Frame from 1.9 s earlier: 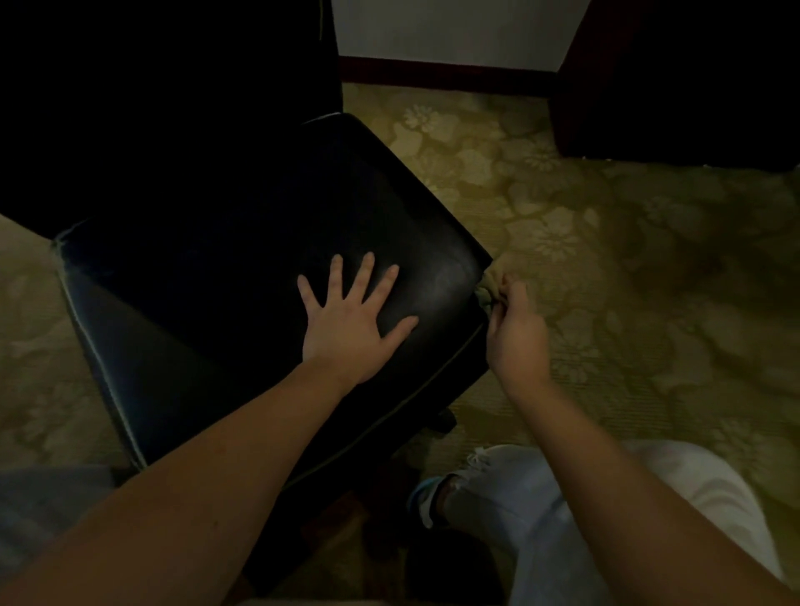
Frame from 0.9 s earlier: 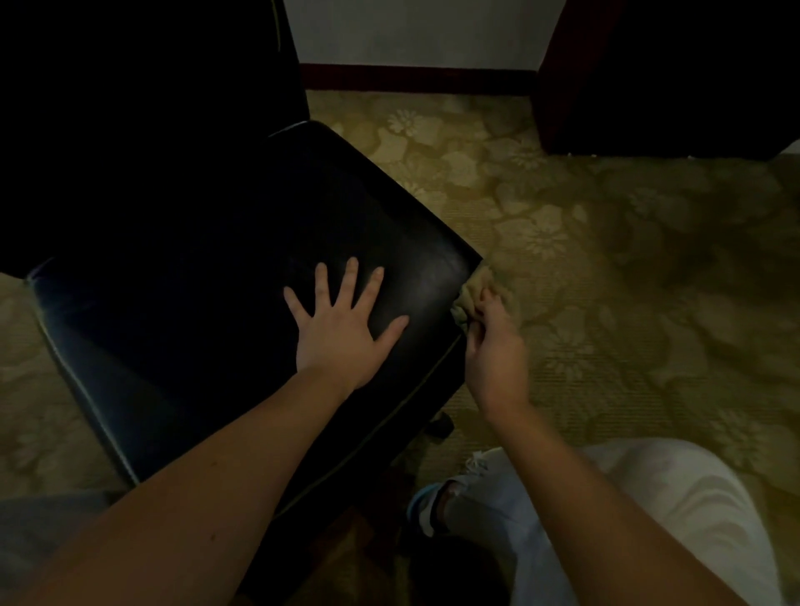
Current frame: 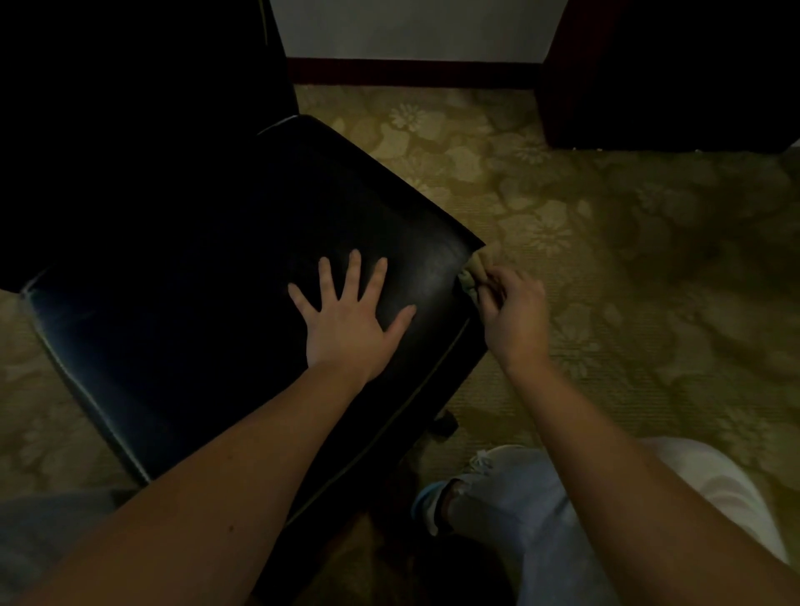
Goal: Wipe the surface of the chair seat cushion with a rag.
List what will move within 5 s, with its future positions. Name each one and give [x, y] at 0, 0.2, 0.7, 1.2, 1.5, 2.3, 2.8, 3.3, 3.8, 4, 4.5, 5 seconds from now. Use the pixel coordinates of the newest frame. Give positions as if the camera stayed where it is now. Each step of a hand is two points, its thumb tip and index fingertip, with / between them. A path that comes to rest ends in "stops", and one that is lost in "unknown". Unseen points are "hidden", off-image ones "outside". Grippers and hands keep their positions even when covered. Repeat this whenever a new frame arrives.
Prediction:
olive-tan cleaning rag: [479, 271] [475, 278] [474, 276] [479, 279] [482, 264] [482, 273] [476, 262] [476, 259] [473, 266] [472, 249] [467, 251] [462, 264]
left hand: [411, 303]/[379, 254] [410, 303]/[378, 253] [410, 300]/[378, 251] [411, 297]/[378, 250] [412, 292]/[378, 246] [412, 290]/[376, 245] [413, 287]/[376, 243] [393, 320]/[383, 270] [387, 338]/[385, 287] [391, 336]/[387, 285] [397, 325]/[390, 272] [397, 323]/[390, 271]
right hand: [483, 286]/[484, 271] [476, 306]/[474, 287] [474, 298]/[471, 283] [480, 304]/[476, 288] [489, 283]/[481, 264] [481, 305]/[475, 289] [480, 292]/[470, 277] [486, 287]/[476, 260] [467, 300]/[463, 285] [476, 276]/[468, 264] [472, 276]/[464, 264] [458, 291]/[457, 277]

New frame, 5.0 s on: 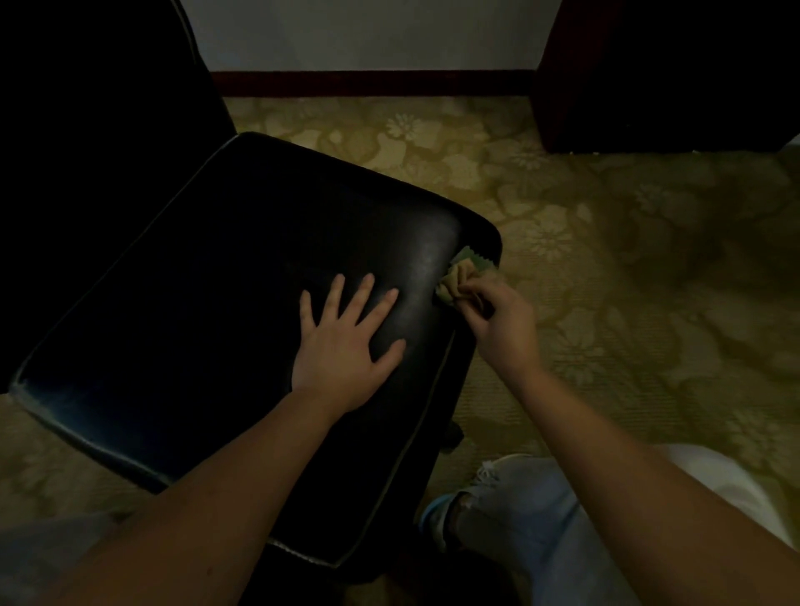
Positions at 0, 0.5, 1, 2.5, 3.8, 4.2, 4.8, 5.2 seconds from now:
olive-tan cleaning rag: [464, 276] [459, 260] [455, 261] [457, 273] [452, 267] [451, 275] [446, 278] [446, 266]
left hand: [400, 338]/[391, 286] [403, 332]/[390, 282] [403, 329]/[389, 279] [409, 319]/[390, 270] [398, 337]/[385, 283] [397, 336]/[385, 282] [398, 330]/[385, 277] [400, 327]/[385, 274]
right hand: [461, 303]/[459, 290] [455, 288]/[455, 283] [446, 288]/[451, 280] [454, 296]/[453, 289] [453, 289]/[450, 282] [451, 297]/[448, 287] [450, 303]/[446, 293] [449, 288]/[446, 279]

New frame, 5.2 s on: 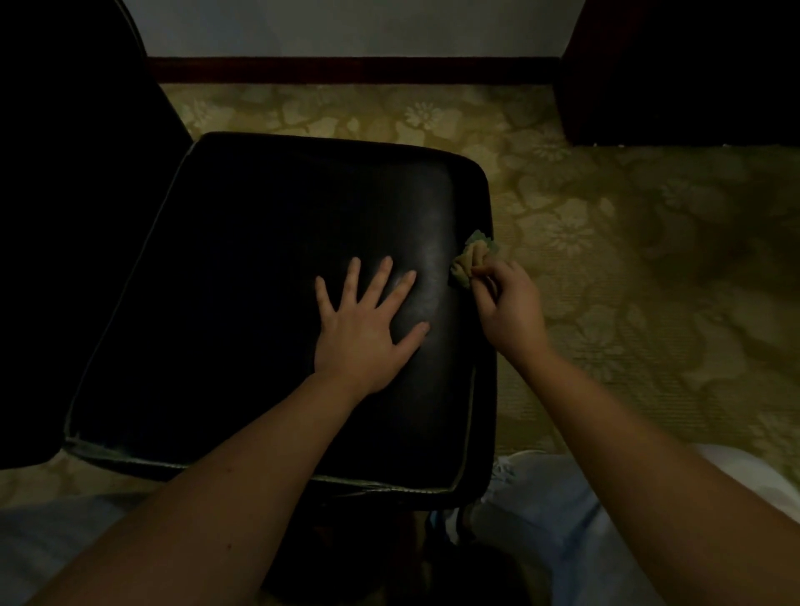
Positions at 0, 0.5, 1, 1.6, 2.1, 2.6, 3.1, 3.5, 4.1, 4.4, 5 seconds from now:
olive-tan cleaning rag: [472, 259] [475, 259] [475, 265] [465, 267] [464, 275] [468, 280] [475, 288] [469, 310] [465, 304] [464, 298] [473, 314]
black leather swivel chair: [288, 309] [296, 304] [296, 304] [298, 300] [300, 298] [310, 308] [303, 308] [300, 305] [300, 306] [302, 302] [308, 301]
left hand: [425, 319]/[410, 265] [426, 314]/[410, 261] [428, 311]/[410, 260] [429, 304]/[409, 256] [429, 300]/[408, 252] [423, 344]/[404, 289] stops
right hand: [475, 281]/[472, 271] [476, 283]/[473, 274] [483, 291]/[476, 281] [474, 293]/[466, 284] [475, 297]/[465, 287] [480, 305]/[470, 293] [487, 312]/[478, 299] [480, 337]/[468, 324] [474, 327]/[462, 317] [473, 325]/[460, 311] [480, 343]/[469, 324]

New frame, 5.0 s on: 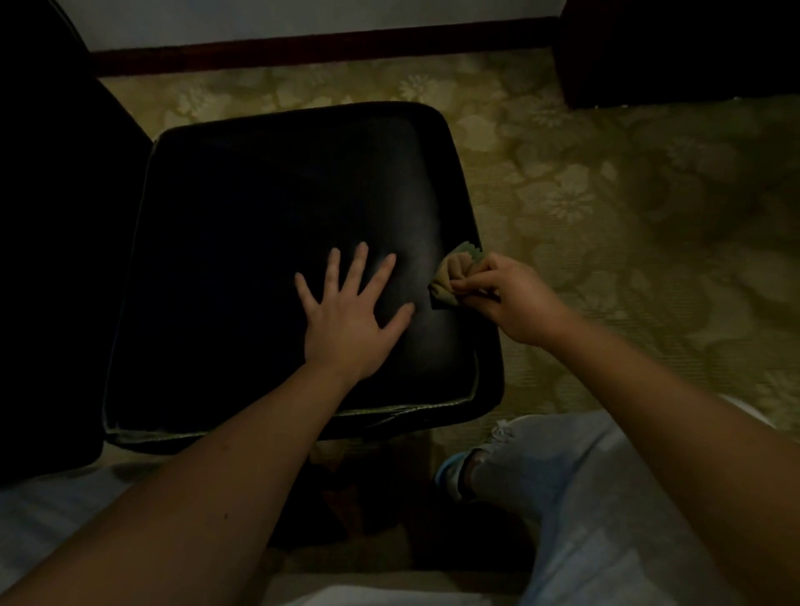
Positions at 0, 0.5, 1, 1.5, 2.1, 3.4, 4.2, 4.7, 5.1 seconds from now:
olive-tan cleaning rag: [456, 274] [459, 282] [457, 279] [451, 274] [452, 267] [453, 259] [463, 294] [468, 298] [467, 288]
black leather swivel chair: [294, 266] [291, 266] [288, 265] [287, 266] [287, 265] [281, 265] [277, 268] [285, 264] [284, 261]
left hand: [408, 301]/[388, 252] [410, 298]/[390, 250] [411, 295]/[389, 246] [412, 293]/[389, 244] [413, 289]/[389, 242] [396, 323]/[384, 263] [404, 333]/[386, 271] stops
right hand: [464, 301]/[453, 284] [473, 311]/[455, 286] [470, 305]/[452, 288] [438, 301]/[446, 289] [439, 293]/[445, 254] [452, 279]/[454, 244] [455, 321]/[457, 284] [462, 324]/[465, 284] [467, 312]/[467, 274]

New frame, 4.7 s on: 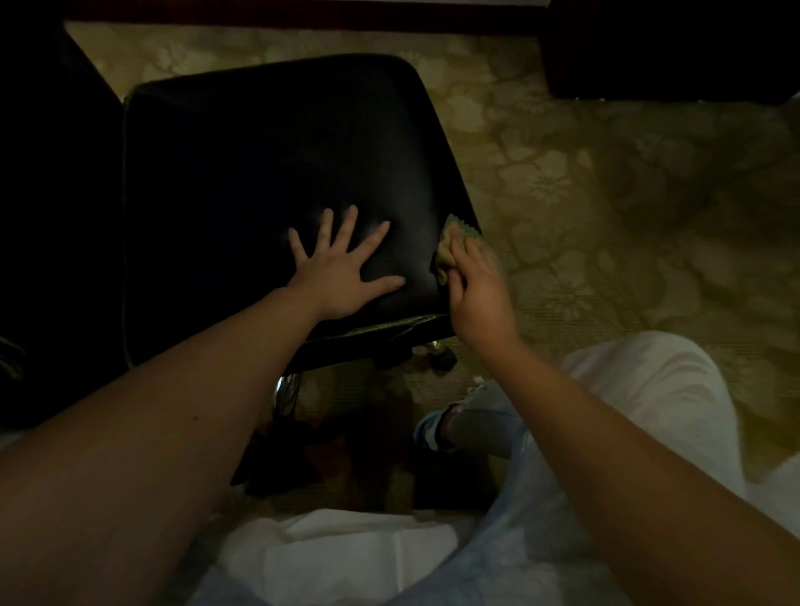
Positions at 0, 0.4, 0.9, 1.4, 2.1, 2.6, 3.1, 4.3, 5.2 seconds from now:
olive-tan cleaning rag: [459, 247] [457, 239] [463, 241] [466, 259] [462, 275] [467, 270] [458, 271] [441, 281] [441, 279]
left hand: [402, 277]/[385, 220] [404, 274]/[385, 217] [407, 271]/[388, 215] [405, 272]/[386, 217] [405, 273]/[385, 218] [353, 286]/[328, 234] [329, 293]/[297, 237] stops
right hand: [452, 270]/[456, 235] [457, 259]/[457, 227] [465, 263]/[468, 231] [462, 285]/[465, 252] [451, 308]/[455, 273] [453, 299]/[458, 267] [442, 299]/[447, 260] [409, 308]/[408, 271] [413, 303]/[409, 267]

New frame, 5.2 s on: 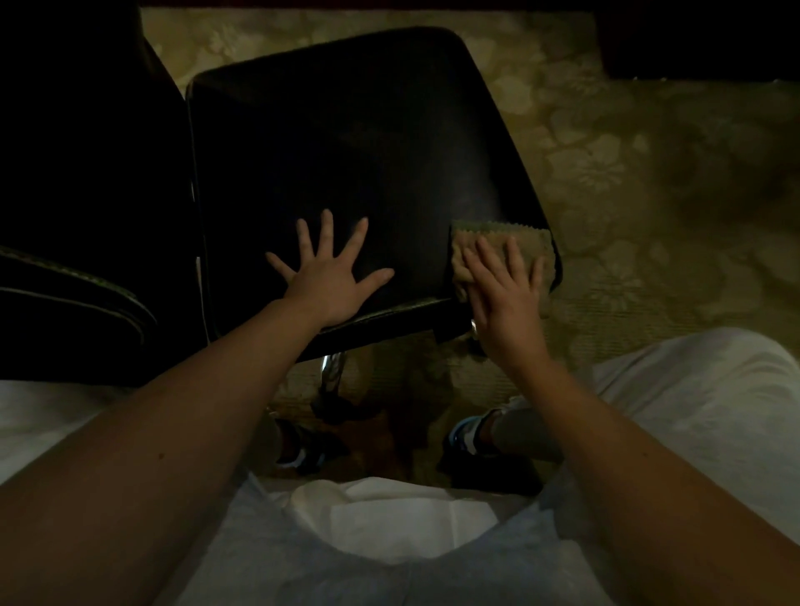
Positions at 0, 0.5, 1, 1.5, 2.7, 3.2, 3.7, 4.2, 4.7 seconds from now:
olive-tan cleaning rag: [501, 260] [487, 258] [454, 263] [463, 257] [450, 261] [458, 257] [438, 265] [451, 259] [454, 259]
left hand: [392, 269]/[362, 217] [387, 261]/[359, 216] [368, 260]/[351, 217] [366, 258]/[354, 217] [371, 257]/[356, 215] [358, 251]/[346, 213] [351, 254]/[338, 215] stops
right hand: [472, 283]/[470, 246] [462, 289]/[463, 250] [431, 308]/[423, 272] [446, 299]/[436, 263] [424, 302]/[421, 267] [429, 293]/[432, 257] [410, 300]/[413, 263] [422, 290]/[427, 256] [432, 290]/[436, 256]

